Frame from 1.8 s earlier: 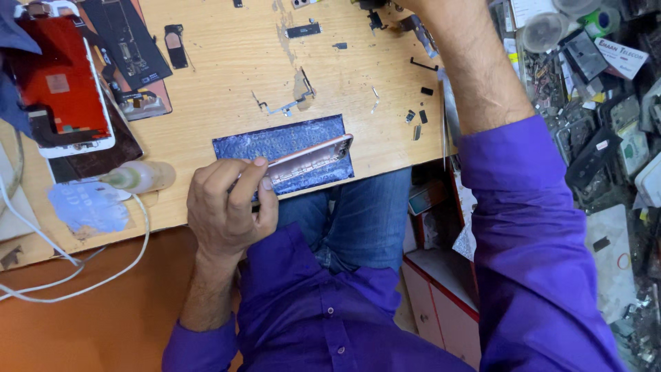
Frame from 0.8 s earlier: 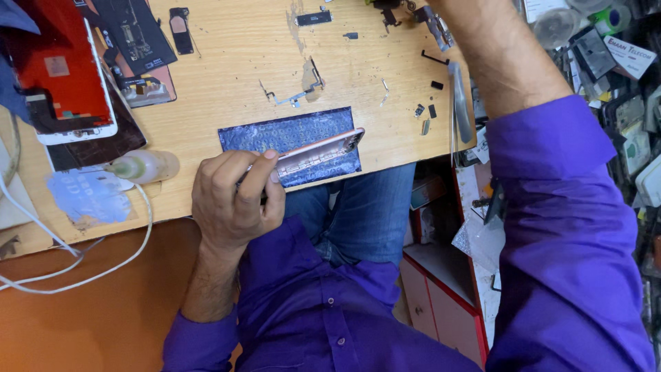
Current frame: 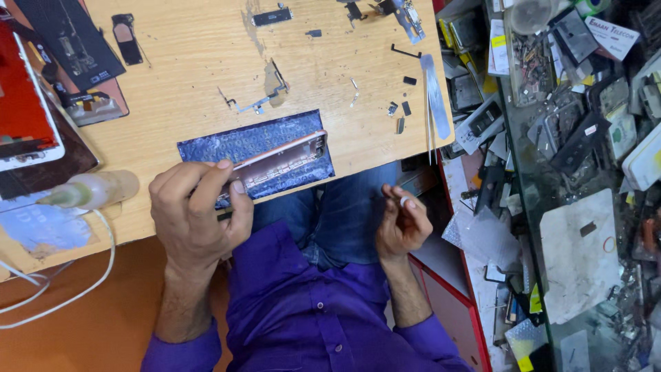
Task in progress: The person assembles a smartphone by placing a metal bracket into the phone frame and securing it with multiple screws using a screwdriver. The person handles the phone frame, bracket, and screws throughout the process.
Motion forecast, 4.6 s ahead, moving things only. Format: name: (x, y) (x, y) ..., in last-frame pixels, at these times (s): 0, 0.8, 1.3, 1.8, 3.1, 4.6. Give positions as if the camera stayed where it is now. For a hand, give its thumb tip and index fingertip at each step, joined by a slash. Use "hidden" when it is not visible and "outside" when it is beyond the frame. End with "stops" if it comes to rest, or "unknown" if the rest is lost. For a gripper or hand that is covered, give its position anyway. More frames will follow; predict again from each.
rose-gold phone frame: (264, 165) (264, 166) (267, 166) (270, 161) (280, 162) (268, 167)
silver precision screwdriver: (401, 202) (384, 59) (407, 83) (343, 154) (335, 160) (307, 176)
left hand: (233, 180)/(226, 165) (229, 178)/(230, 171) (248, 185)/(250, 178) (270, 181)/(256, 169) (262, 181)/(264, 174) (247, 189)/(238, 157)
right hand: (390, 197)/(415, 198) (359, 69)/(430, 28) (378, 89)/(475, 58) (320, 167)/(405, 132) (315, 165)/(378, 153) (270, 164)/(283, 152)

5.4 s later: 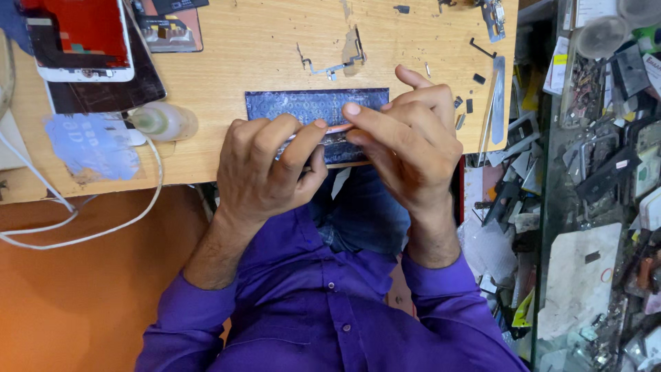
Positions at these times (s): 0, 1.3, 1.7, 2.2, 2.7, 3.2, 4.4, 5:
silver precision screwdriver: hidden (470, 37) (489, 60) (399, 131) (403, 133) (401, 138) (380, 137) (369, 136)
left hand: (310, 141)/(321, 124) (306, 149)/(313, 127) (309, 151)/(322, 141) (327, 154)/(321, 138) (327, 149)/(321, 136) (329, 151)/(319, 140) (301, 154)/(316, 135) (299, 153)/(316, 136)
right hand: (345, 131)/(346, 104) (448, 39)/(514, 7) (466, 61)/(562, 35) (371, 137)/(468, 114) (373, 138)/(474, 118) (370, 140)/(463, 128) (350, 133)/(435, 123) (347, 138)/(400, 130)

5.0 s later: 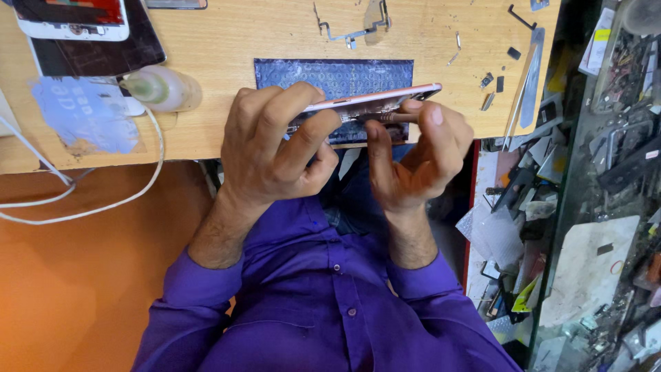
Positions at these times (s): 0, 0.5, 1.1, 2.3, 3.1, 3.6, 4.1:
rose-gold phone frame: (359, 107) (355, 109) (344, 110) (342, 114) (328, 121) (353, 115) (357, 114)
silver precision screwdriver: (395, 118) hidden hidden hidden hidden (569, 4) outside
left hand: (311, 132)/(333, 114) (311, 131)/(330, 115) (311, 128)/(329, 115) (319, 129)/(313, 104) (320, 121)/(321, 97) (316, 128)/(320, 107) (318, 126)/(317, 108)
right hand: (366, 118)/(435, 113) (367, 102)/(397, 83) (364, 104)/(380, 94) (351, 108)/(374, 93) (356, 134)/(365, 123) outside outside

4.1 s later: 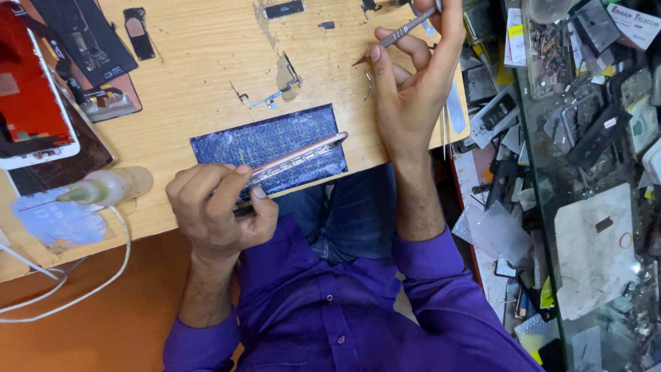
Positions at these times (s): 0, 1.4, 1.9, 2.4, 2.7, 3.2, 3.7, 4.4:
silver precision screwdriver: (401, 34) (336, 149) (334, 151) (333, 149) (334, 148) (333, 147) (338, 147) (339, 150)
left hand: (255, 183)/(242, 172) (271, 175)/(262, 172) (273, 178)/(262, 171) (274, 174)/(261, 170) (275, 174)/(263, 172) (273, 179)/(261, 170) (278, 181)/(265, 172) (273, 178)/(266, 172)
right hand: (374, 40)/outside (307, 160)/(394, 123) (307, 163)/(389, 131) (309, 160)/(388, 120) (310, 158)/(390, 118) (309, 160)/(389, 119) (312, 157)/(392, 119) (313, 162)/(399, 123)

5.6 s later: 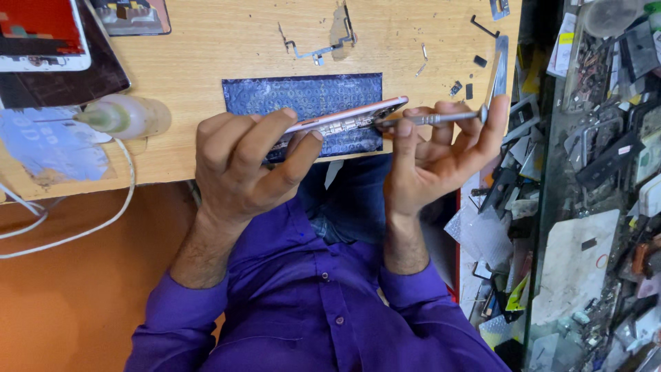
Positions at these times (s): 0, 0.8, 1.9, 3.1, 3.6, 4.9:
silver precision screwdriver: (430, 120) (420, 97) (422, 125) (395, 127) (392, 131) hidden
left hand: (293, 132)/(317, 136) (325, 160)/(352, 132) (328, 163)/(343, 138) (314, 152)/(345, 136) (316, 150)/(345, 137) (322, 147)/(352, 139)
right hand: (407, 121)/(502, 110) (414, 102)/(477, 56) (399, 131)/(486, 115) (396, 124)/(423, 105) (380, 119)/(424, 110) (379, 121)/(411, 122)

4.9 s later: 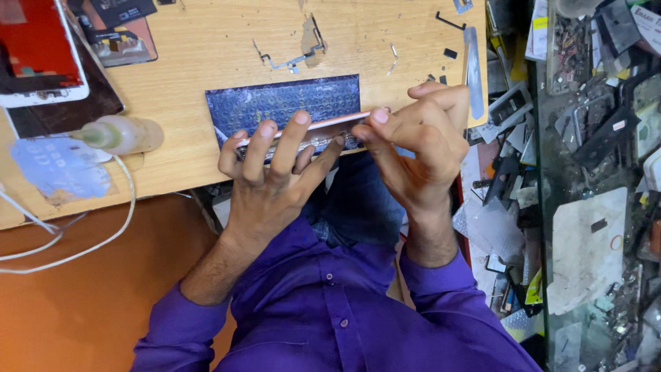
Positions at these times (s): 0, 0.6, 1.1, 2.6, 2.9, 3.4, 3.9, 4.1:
rose-gold phone frame: (314, 134) (308, 132) (307, 125) (309, 124) (311, 125) (312, 121) stops
silver precision screwdriver: hidden (438, 173) (509, 115) (393, 134) (383, 133) (379, 138) (384, 131) (384, 125)
left hand: (307, 155)/(333, 144) (320, 160)/(326, 140) (300, 139)/(310, 136) (312, 153)/(310, 136) (314, 146)/(309, 137) (315, 143)/(304, 137) stops
right hand: (350, 123)/(375, 120) (441, 165)/(470, 158) (471, 98)/(585, 104) (365, 142)/(471, 117) (353, 141)/(457, 120) (354, 145)/(458, 130) (357, 138)/(457, 114) (358, 133)/(453, 111)

